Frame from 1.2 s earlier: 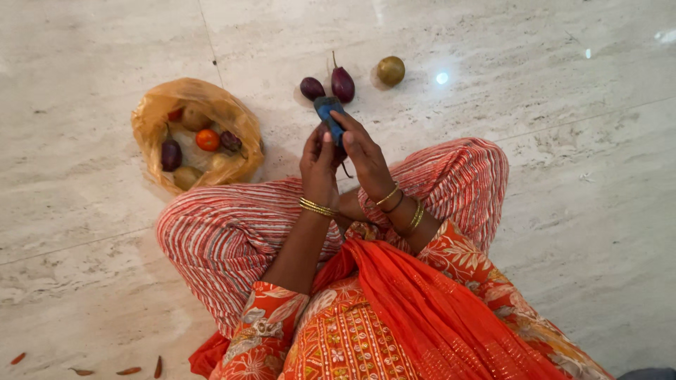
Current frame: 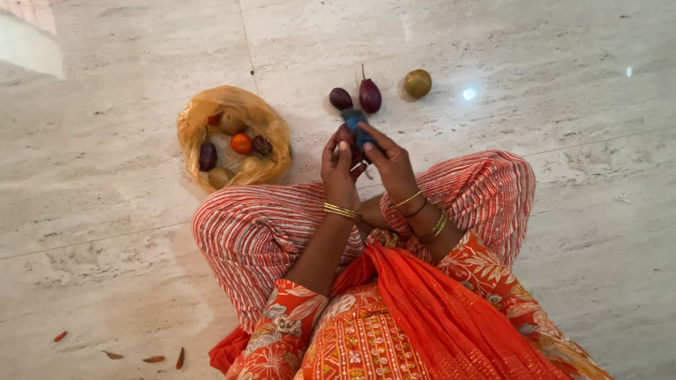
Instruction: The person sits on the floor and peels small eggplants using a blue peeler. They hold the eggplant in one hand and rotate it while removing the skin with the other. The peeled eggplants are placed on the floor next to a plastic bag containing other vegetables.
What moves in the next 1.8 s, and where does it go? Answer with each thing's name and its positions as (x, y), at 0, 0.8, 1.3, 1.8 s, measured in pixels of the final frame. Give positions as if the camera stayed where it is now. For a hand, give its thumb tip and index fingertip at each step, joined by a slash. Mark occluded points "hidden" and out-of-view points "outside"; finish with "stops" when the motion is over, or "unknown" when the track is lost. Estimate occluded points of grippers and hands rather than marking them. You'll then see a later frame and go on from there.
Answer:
small purple eggplant: (352, 148) (350, 155) (333, 153) (329, 149)
blue peeler: (357, 127) (362, 140) (351, 135) (343, 130)
left hand: (342, 142)/(341, 132) (365, 160)/(346, 136) (346, 153)/(336, 139) (321, 146)/(322, 138)
right hand: (367, 145)/(362, 123) (381, 129)/(353, 132) (348, 155)/(346, 135) (360, 139)/(338, 125)

